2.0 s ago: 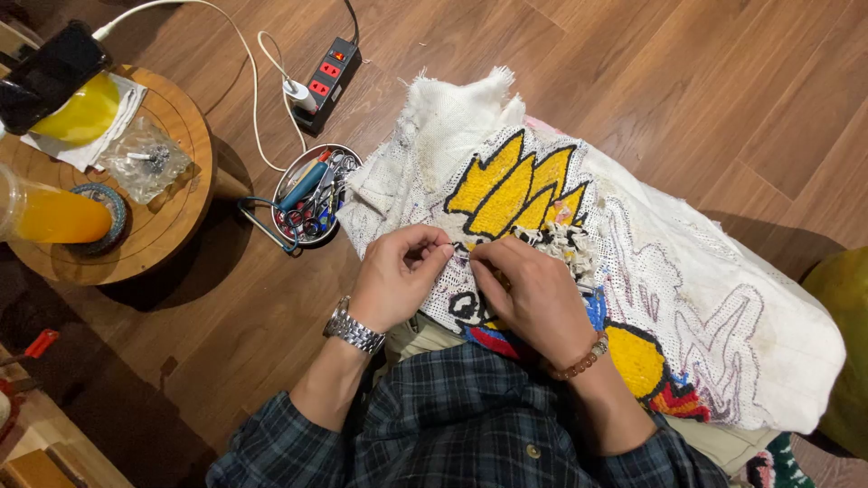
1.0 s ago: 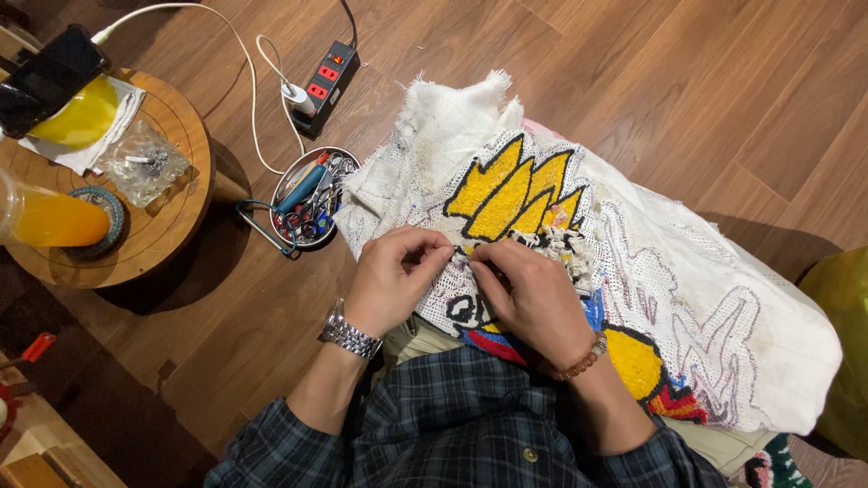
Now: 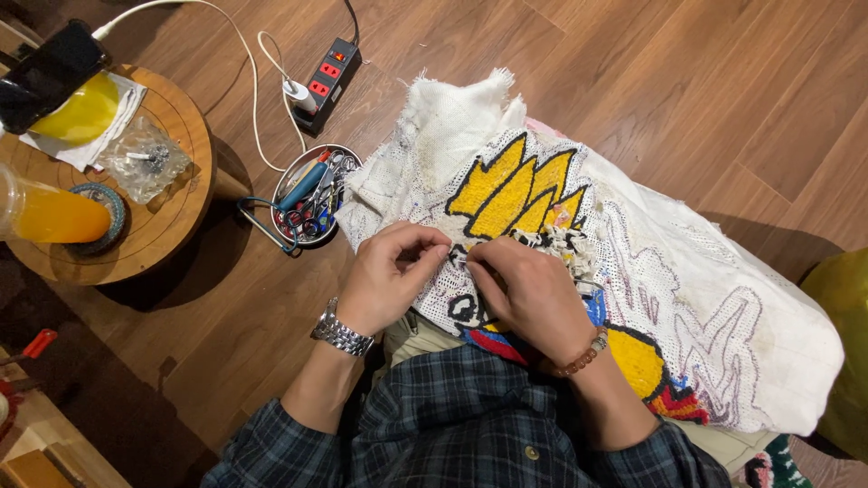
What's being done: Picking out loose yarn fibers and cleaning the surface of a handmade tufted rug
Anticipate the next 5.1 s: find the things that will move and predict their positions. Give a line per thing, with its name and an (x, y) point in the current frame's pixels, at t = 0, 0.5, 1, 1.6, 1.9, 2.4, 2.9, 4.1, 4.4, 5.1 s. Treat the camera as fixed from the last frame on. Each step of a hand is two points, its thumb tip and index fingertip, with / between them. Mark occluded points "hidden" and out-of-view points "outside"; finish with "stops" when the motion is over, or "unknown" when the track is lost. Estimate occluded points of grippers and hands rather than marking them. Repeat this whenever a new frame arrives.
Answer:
small thin yarn-picking tool: (467, 256) (461, 249) hidden hidden hidden hidden hidden (525, 241) (504, 262) (476, 260)
left hand: (440, 253)/(446, 245) (445, 264)/(443, 235) (455, 274)/(447, 232) (449, 252)/(456, 246) (447, 249)/(449, 246) (443, 243)/(447, 242) (445, 273)/(430, 255) (468, 283)/(435, 227) (475, 285)/(468, 228) (474, 289)/(461, 223)
right hand: (475, 269)/(469, 259) (467, 259)/(464, 253) (469, 250)/(467, 249) (460, 296)/(456, 275) (459, 294)/(454, 272) (456, 294)/(451, 277) (456, 269)/(453, 248) (508, 249)/(500, 235) (483, 279)/(488, 252) (483, 267)/(479, 260)

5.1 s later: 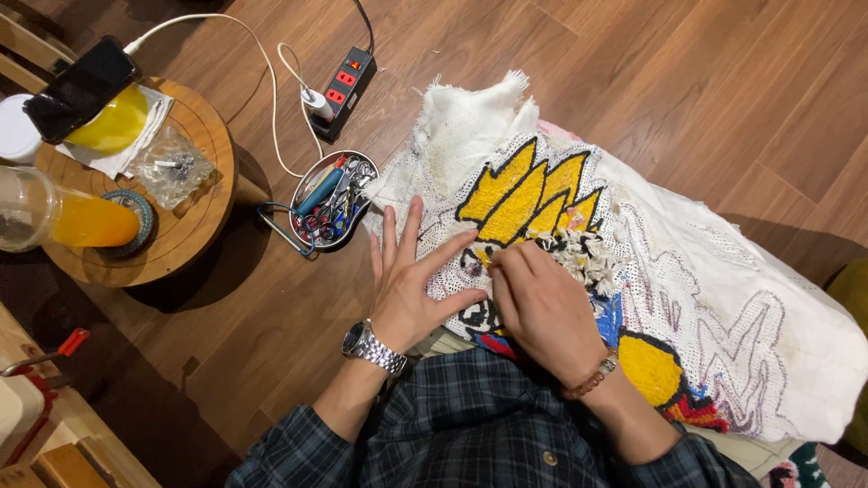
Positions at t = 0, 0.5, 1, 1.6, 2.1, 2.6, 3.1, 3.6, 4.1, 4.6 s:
right hand: (496, 273)/(493, 266) (486, 278)/(480, 273) (485, 278)/(479, 274) (486, 270)/(482, 268) (483, 275)/(477, 272) (487, 267)/(483, 265) (480, 276)/(477, 275) (477, 268)/(479, 264) (475, 266)/(473, 263) (490, 278)/(487, 256)

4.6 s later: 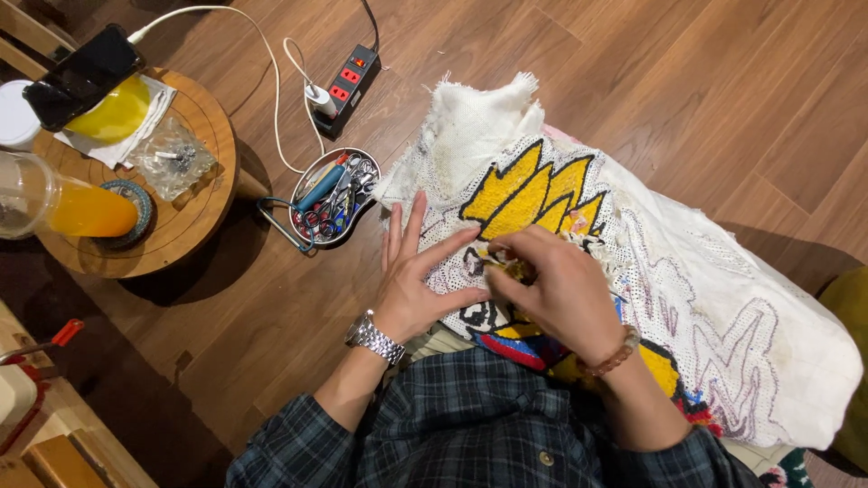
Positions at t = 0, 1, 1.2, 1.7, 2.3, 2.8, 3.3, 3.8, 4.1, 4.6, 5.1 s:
small thin yarn-picking tool: (510, 263) (491, 263) (487, 263) (485, 261) (497, 251) (502, 263) (478, 264) (475, 262) (477, 257) hidden hidden
left hand: (491, 298)/(476, 228) (486, 285)/(476, 229) (474, 268)/(475, 230) (478, 275)/(476, 230) (483, 282)/(476, 231) (484, 283)/(476, 229) (476, 274)/(475, 229) (476, 274)/(474, 229) (478, 277)/(476, 230) (474, 277)/(475, 227) (481, 285)/(472, 226)
right hand: (495, 275)/(493, 253) (510, 262)/(511, 261) (496, 271)/(496, 271) (491, 268)/(491, 268) (504, 261)/(500, 256) (492, 271)/(500, 255) (487, 272)/(480, 267) (483, 268)/(475, 266) (485, 266)/(477, 261) (465, 269)/(463, 258) (467, 255)/(476, 264)

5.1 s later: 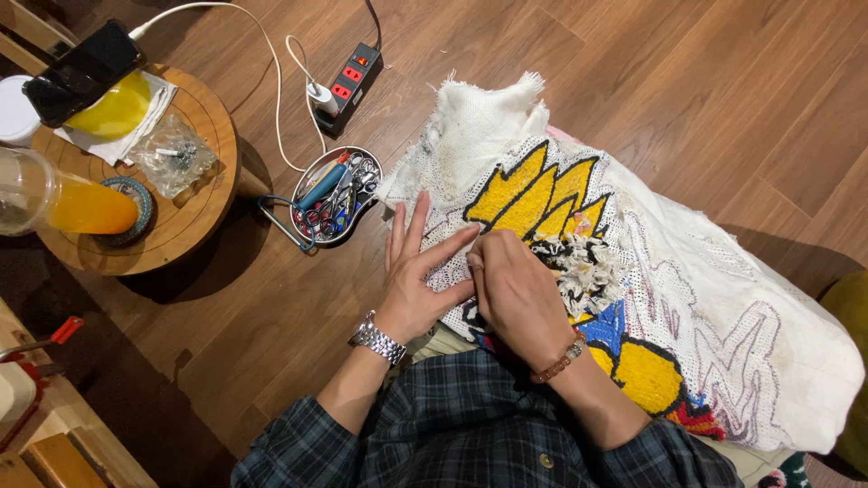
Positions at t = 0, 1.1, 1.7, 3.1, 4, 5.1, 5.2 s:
small thin yarn-picking tool: hidden (490, 265) (490, 262) (494, 259) (514, 260) (508, 261) (495, 267)
left hand: (485, 285)/(476, 225) (476, 270)/(477, 225) (475, 271)/(476, 226) (478, 277)/(476, 227) (478, 266)/(480, 266) (494, 275)/(485, 245) (495, 283)/(482, 234)
right hand: (471, 255)/(479, 264) (495, 267)/(498, 268) (496, 266)/(497, 268) (502, 266)/(498, 262) (520, 267)/(518, 264) (515, 266)/(510, 261) (500, 275)/(497, 272)

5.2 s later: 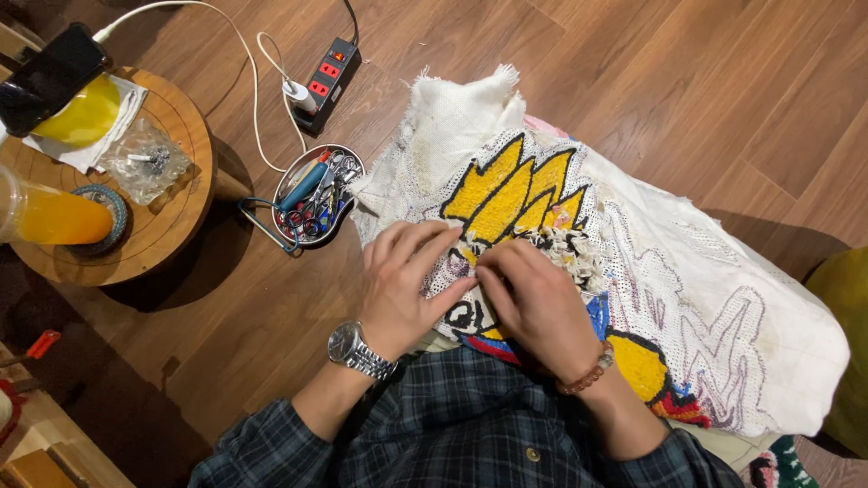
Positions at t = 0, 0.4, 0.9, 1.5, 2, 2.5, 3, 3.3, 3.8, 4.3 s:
left hand: (476, 281)/(463, 231) (476, 288)/(458, 223) (474, 287)/(457, 222) (473, 285)/(456, 222) (473, 287)/(455, 221) (475, 287)/(456, 221) (475, 287)/(456, 222) (474, 287)/(455, 221) (473, 287)/(455, 221) (458, 272)/(455, 256)
right hand: (481, 273)/(478, 270) (474, 268)/(472, 267) (472, 266)/(470, 265) (470, 266)/(467, 263) (473, 268)/(470, 263) (473, 269)/(468, 263) (474, 272)/(471, 267) (475, 270)/(472, 263) (472, 272)/(469, 267) (496, 261)/(492, 256)

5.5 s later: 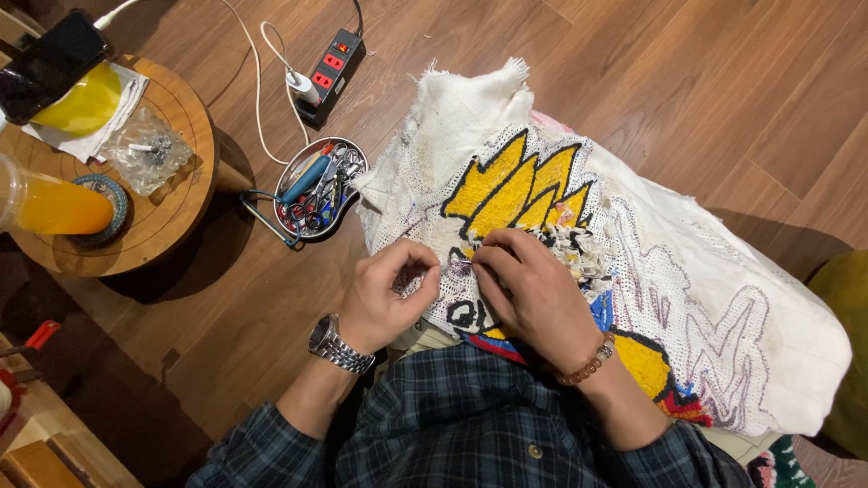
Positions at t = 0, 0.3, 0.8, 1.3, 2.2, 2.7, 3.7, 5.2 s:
left hand: (441, 275)/(436, 270) (440, 274)/(438, 262) (440, 281)/(446, 249) (448, 277)/(446, 252) (448, 275)/(451, 252) (436, 248)/(443, 244) (448, 269)/(450, 248) (446, 269)/(449, 249)

